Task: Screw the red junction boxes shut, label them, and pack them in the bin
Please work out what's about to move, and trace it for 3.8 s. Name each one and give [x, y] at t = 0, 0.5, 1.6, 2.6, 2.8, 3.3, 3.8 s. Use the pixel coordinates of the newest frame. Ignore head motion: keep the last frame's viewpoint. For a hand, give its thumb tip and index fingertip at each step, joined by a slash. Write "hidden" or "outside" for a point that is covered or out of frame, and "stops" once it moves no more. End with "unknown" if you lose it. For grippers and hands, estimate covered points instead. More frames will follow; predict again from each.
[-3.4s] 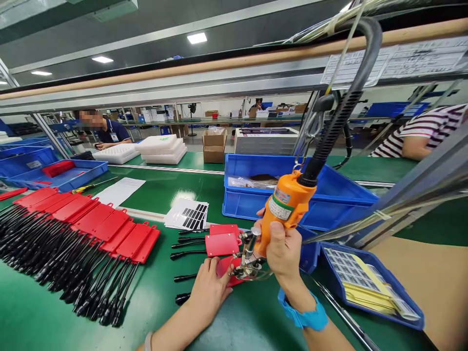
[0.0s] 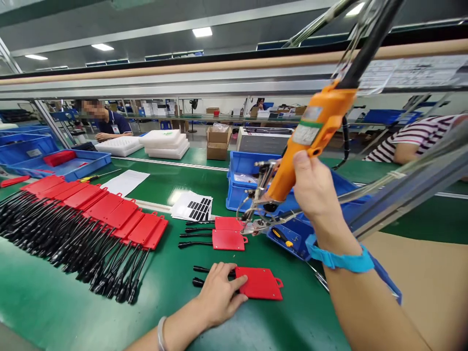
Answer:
orange electric screwdriver: [306, 144] [272, 176] [281, 186] [276, 198] [346, 173] [294, 208] [283, 223]
red junction box with cables: [258, 284] [254, 286] [253, 266] [253, 269] [249, 261] [235, 260] hidden
left hand: [244, 297]/[247, 277] [247, 301]/[248, 281] [242, 281]/[243, 264] [243, 284]/[243, 265] [241, 280]/[240, 258] [239, 279]/[239, 255] unknown
right hand: [298, 154]/[284, 157] [235, 252]/[233, 257] [274, 185]/[262, 183] [273, 195]/[259, 193] [337, 182]/[299, 176] [289, 213]/[270, 207] [274, 232]/[263, 223]

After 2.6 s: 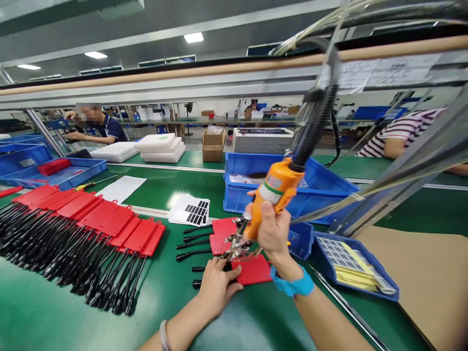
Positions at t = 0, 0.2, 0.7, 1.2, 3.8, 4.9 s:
orange electric screwdriver: [271, 197] [336, 170] [289, 207] [278, 222] [316, 199] [303, 188]
red junction box with cables: [252, 270] [248, 262] [234, 262] hidden [233, 224] [233, 224]
red junction box with cables: [153, 240] [153, 240] [153, 240] [153, 240] [157, 237] [242, 263]
left hand: [243, 286]/[242, 266] [240, 281]/[239, 259] [239, 280]/[238, 256] unknown
right hand: [265, 195]/[253, 193] [324, 179]/[290, 174] [282, 212]/[265, 206] [268, 232]/[258, 223] [306, 206]/[296, 193] [307, 208]/[283, 205]

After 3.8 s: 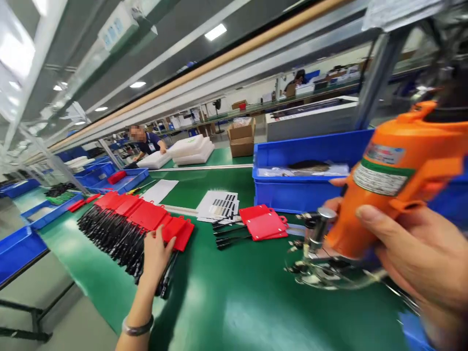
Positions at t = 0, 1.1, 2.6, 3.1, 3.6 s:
orange electric screwdriver: [380, 190] [357, 187] [322, 163] [313, 171] [327, 168]
red junction box with cables: [183, 235] [274, 271] [282, 272] stops
left hand: [174, 236]/[165, 225] [270, 289]/[269, 274] [264, 281]/[273, 267] [264, 282]/[274, 268] [269, 283]/[275, 266]
right hand: [345, 201]/[333, 184] [341, 203]/[312, 202] [322, 171]/[295, 170] [303, 183]/[292, 189] [319, 178]/[295, 175]

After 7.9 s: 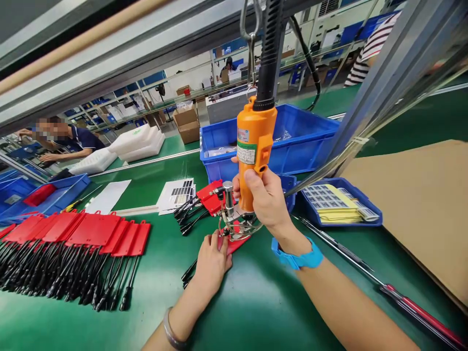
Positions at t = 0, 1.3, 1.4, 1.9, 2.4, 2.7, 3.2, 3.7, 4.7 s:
orange electric screwdriver: [252, 156] [239, 131] [237, 131] [231, 147] [230, 154] [214, 135] [209, 155] [220, 151] [237, 175]
left hand: [226, 253]/[227, 238] [222, 253]/[230, 235] [222, 253]/[229, 235] [221, 254]/[230, 234] [224, 252]/[230, 234] [236, 251]/[232, 231] [233, 249]/[233, 230] [232, 248]/[232, 230] unknown
right hand: [245, 168]/[238, 174] [232, 147]/[225, 148] [232, 147]/[224, 149] [226, 160]/[222, 162] [225, 165]/[219, 166] [213, 133]/[208, 147] [202, 170]/[203, 173] [209, 167]/[210, 172] [223, 201]/[218, 192]

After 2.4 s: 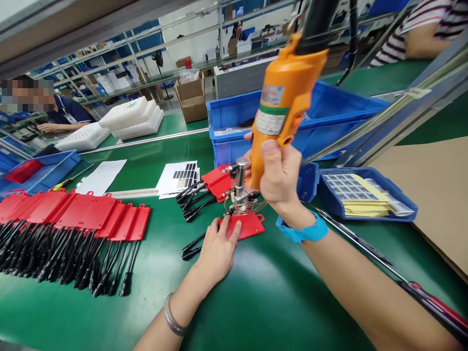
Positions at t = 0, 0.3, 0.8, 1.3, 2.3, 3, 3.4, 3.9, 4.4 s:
orange electric screwdriver: [276, 119] [282, 68] [243, 121] [280, 105] [288, 149] hidden [442, 81] [386, 104] [387, 106]
red junction box with cables: [246, 226] [251, 221] [246, 222] [252, 222] hidden [235, 192] [238, 175] [237, 181] [237, 181]
left hand: [231, 240]/[239, 221] [245, 239]/[242, 218] [242, 237]/[243, 217] [242, 236]/[241, 218] unknown
right hand: [269, 134]/[250, 138] [284, 61]/[257, 98] [231, 141]/[225, 149] [260, 130]/[245, 144] [264, 186]/[249, 173] unknown

